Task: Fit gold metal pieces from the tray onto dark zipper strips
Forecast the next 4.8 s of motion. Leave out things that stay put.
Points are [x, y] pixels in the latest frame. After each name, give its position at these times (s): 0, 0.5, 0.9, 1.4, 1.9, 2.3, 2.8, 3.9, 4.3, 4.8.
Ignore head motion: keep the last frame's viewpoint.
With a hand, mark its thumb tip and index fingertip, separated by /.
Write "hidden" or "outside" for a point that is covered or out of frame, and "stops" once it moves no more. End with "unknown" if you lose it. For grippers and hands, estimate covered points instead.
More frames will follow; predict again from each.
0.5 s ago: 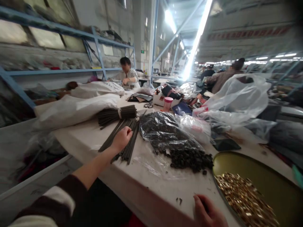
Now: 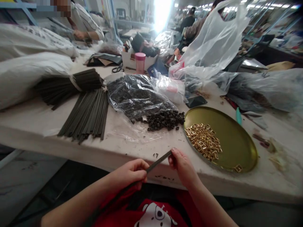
dark strap strip: [148, 170] [154, 183] [169, 162] [112, 149] [169, 176] [168, 170] [166, 174] [163, 174] [162, 163] [150, 165]
left hand: [148, 175]/[149, 173] [170, 170]/[166, 170] [152, 171]/[149, 173] [123, 139]/[120, 139] [169, 180]/[169, 179] [170, 175]/[170, 170] [165, 179]/[170, 176] [164, 179]/[167, 175] [163, 165]/[161, 173] [160, 154]/[165, 153]
right hand: [171, 148]/[171, 159] [167, 158]/[170, 169] [195, 150]/[198, 160] [170, 177]/[167, 177] [172, 160]/[170, 166] [173, 157]/[173, 162] [169, 177]/[164, 175] [177, 164]/[173, 173] [167, 159]/[166, 163] [177, 129]/[178, 130]

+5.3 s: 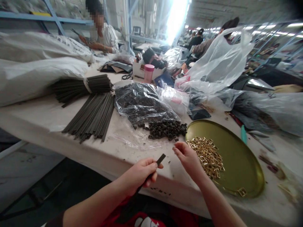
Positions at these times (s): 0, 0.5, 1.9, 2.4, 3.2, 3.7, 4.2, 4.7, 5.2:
dark strap strip: [151, 173] [159, 166] [164, 173] [164, 168] [160, 165] [158, 164] [159, 162] [159, 172] [156, 168]
small black keeper loop: [174, 147] [170, 162] [168, 171] [168, 166] [158, 167] [154, 167] [156, 165] [157, 174] [153, 171]
left hand: [159, 165]/[163, 169] [159, 167]/[157, 177] [164, 175]/[164, 184] [166, 170]/[167, 173] [161, 171]/[162, 172] [165, 170]/[159, 175] [170, 165]/[163, 171] [168, 174]/[164, 178] [164, 172]/[162, 173]
right hand: [174, 148]/[173, 148] [173, 162]/[173, 162] [179, 169]/[176, 167] [169, 165]/[168, 170] [194, 146]/[195, 153] [165, 169]/[165, 178] [168, 173]/[167, 170] [169, 173]/[168, 179] [170, 171]/[166, 169]

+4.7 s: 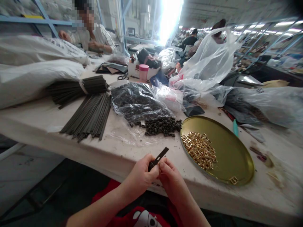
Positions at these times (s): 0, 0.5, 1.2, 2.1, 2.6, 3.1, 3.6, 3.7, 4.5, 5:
dark strap strip: [153, 164] [150, 160] [152, 161] [153, 162] [150, 166] [151, 171] [150, 170] [150, 170] [152, 174] [150, 172]
gold metal buckle: [160, 163] [158, 162] [159, 158] [158, 161] [156, 167] [157, 170] [158, 172] stops
left hand: [161, 164]/[157, 169] [157, 163]/[156, 165] [160, 160]/[159, 167] [154, 163]/[155, 171] [156, 169]/[157, 173] [159, 173]/[159, 180] [160, 171]/[160, 176] [160, 172]/[159, 176] [161, 174]/[156, 178] [159, 174]/[157, 178]
right hand: [162, 163]/[161, 169] [163, 162]/[159, 161] [161, 158]/[158, 154] [160, 161]/[158, 155] [159, 163]/[158, 160] [159, 171]/[156, 163] [160, 169]/[161, 167] stops

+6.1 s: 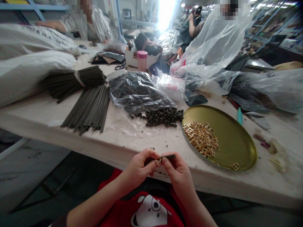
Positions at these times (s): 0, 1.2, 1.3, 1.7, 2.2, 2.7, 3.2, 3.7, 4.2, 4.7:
dark strap strip: [150, 161] [151, 162] [150, 164] [150, 168] [151, 166] [150, 161] [149, 166] [154, 171] [155, 161] [151, 149]
gold metal buckle: [158, 162] [156, 163] [156, 165] [158, 170] [159, 167] [156, 160] [156, 163] [160, 169] [161, 160] hidden
left hand: [160, 163]/[159, 163] [158, 165]/[160, 163] [158, 166]/[160, 164] [154, 170]/[158, 168] [156, 168]/[161, 164] [156, 163]/[158, 155] [153, 169]/[156, 153] [156, 174]/[164, 159] [159, 165]/[166, 162] [158, 148]/[156, 152]
right hand: [163, 159]/[162, 159] [158, 171]/[156, 171] [157, 173]/[157, 173] [160, 173]/[163, 174] [161, 166]/[162, 165] [162, 166]/[156, 163] [162, 169]/[155, 160] [163, 165]/[162, 158] [158, 154]/[159, 152] [176, 125]/[174, 126]

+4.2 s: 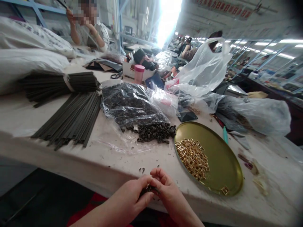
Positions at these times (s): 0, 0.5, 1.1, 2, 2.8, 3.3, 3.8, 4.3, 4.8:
dark strap strip: [146, 190] [142, 172] [146, 179] [142, 180] [142, 194] [145, 199] [144, 198] [149, 204] [149, 218]
gold metal buckle: [153, 188] hidden hidden [145, 172] [148, 185] [150, 191] [152, 197] [155, 204] [154, 220]
small black keeper loop: hidden [167, 141] [155, 178] [148, 183] [149, 194] [151, 198] [148, 198] [150, 204] [150, 219]
left hand: [150, 196]/[158, 192] [150, 172]/[148, 177] [153, 178]/[153, 181] [146, 180]/[148, 168] [147, 199]/[154, 182] [147, 200]/[151, 189] [147, 199]/[147, 208] [147, 206]/[144, 215] [152, 218]/[151, 223]
right hand: [149, 181]/[151, 177] [169, 143]/[167, 144] [156, 177]/[158, 178] [150, 180]/[142, 173] [154, 185]/[150, 186] [156, 190]/[149, 193] [153, 198]/[145, 194] [157, 200]/[148, 201] [158, 218]/[160, 213]

